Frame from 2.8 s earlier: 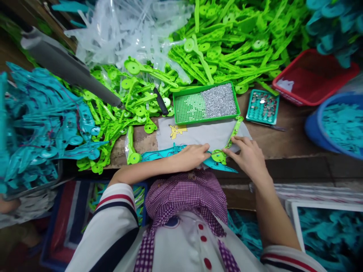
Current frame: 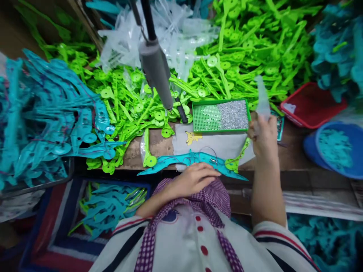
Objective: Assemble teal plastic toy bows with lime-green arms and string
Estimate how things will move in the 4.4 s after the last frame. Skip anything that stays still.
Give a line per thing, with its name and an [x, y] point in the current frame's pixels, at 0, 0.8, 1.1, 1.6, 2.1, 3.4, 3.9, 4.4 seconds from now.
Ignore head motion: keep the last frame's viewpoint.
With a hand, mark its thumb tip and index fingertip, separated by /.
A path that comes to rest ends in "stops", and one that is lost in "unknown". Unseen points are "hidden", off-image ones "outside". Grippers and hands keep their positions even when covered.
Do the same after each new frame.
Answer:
lime-green bow arm, ribbed half: [242, 153] [245, 149] stops
clear plastic blade insert: hidden [255, 148] [256, 151] [252, 152] stops
left hand: [214, 177]/[220, 174] [239, 170]/[240, 156] [239, 172]/[240, 156] [242, 163]/[238, 156] stops

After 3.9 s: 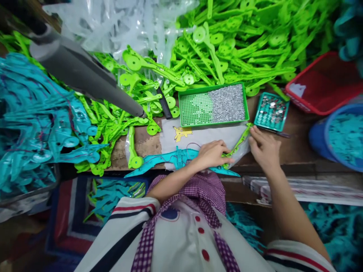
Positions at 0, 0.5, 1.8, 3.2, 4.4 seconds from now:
lime-green bow arm, ribbed half: [238, 144] [240, 142] [240, 145] [257, 145] [257, 145]
clear plastic blade insert: [242, 149] [243, 148] [244, 151] [235, 163] [235, 163]
left hand: [235, 160]/[232, 154] [236, 159]/[232, 154] [235, 161]/[231, 154] [181, 174]/[185, 170] [184, 146]/[189, 141]
right hand: [250, 138]/[248, 130] [251, 139]/[251, 128] [256, 136]/[253, 131] [208, 68]/[209, 71] [231, 42]/[233, 42]

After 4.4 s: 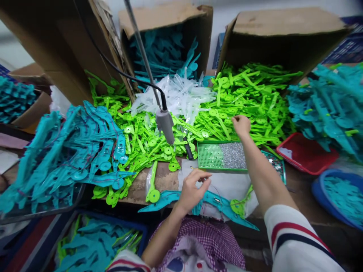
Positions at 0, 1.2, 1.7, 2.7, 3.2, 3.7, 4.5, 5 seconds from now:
lime-green bow arm, smooth cover half: [236, 121] [211, 164] [255, 196] [252, 198] [257, 199] [251, 198] [248, 194] [249, 192]
left hand: [208, 183]/[211, 180] [199, 168]/[207, 165] [249, 214]/[249, 201] [252, 224]/[250, 200] [260, 228]/[255, 202] [254, 227]/[254, 204] [246, 204]/[246, 197] [246, 203]/[242, 197]
right hand: [233, 119]/[234, 119] [221, 181]/[218, 176] [289, 200]/[282, 195] [262, 190]/[260, 181] [266, 190]/[265, 181] [256, 187]/[253, 181] [253, 179]/[250, 173] [253, 183]/[252, 172]

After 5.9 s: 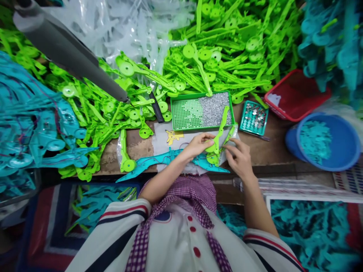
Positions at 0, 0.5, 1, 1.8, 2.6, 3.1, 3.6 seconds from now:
lime-green bow arm, smooth cover half: [219, 136] [220, 135] [221, 134] [229, 147] [226, 146] stops
left hand: [216, 142]/[215, 138] [216, 143]/[216, 139] [215, 143]/[216, 139] [225, 154]/[228, 150] [227, 166]/[223, 152] [222, 155]/[220, 154] [222, 157]/[218, 154]
right hand: [226, 150]/[223, 148] [225, 146]/[232, 137] [225, 147]/[231, 135] [234, 140]/[234, 129] [229, 141]/[227, 132] [229, 143]/[227, 131] [232, 138]/[232, 126]

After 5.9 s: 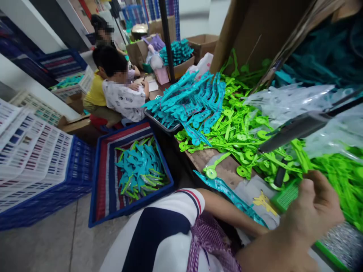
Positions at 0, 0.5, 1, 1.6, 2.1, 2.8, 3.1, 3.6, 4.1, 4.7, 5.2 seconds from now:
grey electric screwdriver: [294, 131] [305, 135] outside outside outside hidden outside outside outside outside outside
right hand: [303, 181]/[313, 172] [276, 148]/[295, 138] [340, 173]/[351, 179] outside/[349, 191] outside/[350, 190] outside outside outside outside outside outside

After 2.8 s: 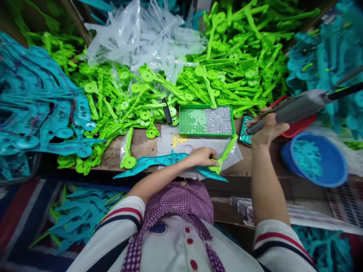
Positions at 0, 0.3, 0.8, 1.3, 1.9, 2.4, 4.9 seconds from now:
grey electric screwdriver: [289, 112] [283, 108] [278, 108] [264, 87] [228, 88] [259, 86] hidden
lime-green bow arm, smooth cover half: [225, 154] [225, 154] [225, 154] [223, 156] [220, 162] [223, 156] hidden
right hand: [270, 112]/[262, 113] [266, 110]/[259, 112] [261, 110]/[256, 115] [245, 97]/[233, 99] [217, 92]/[210, 97] [252, 94]/[236, 95] unknown

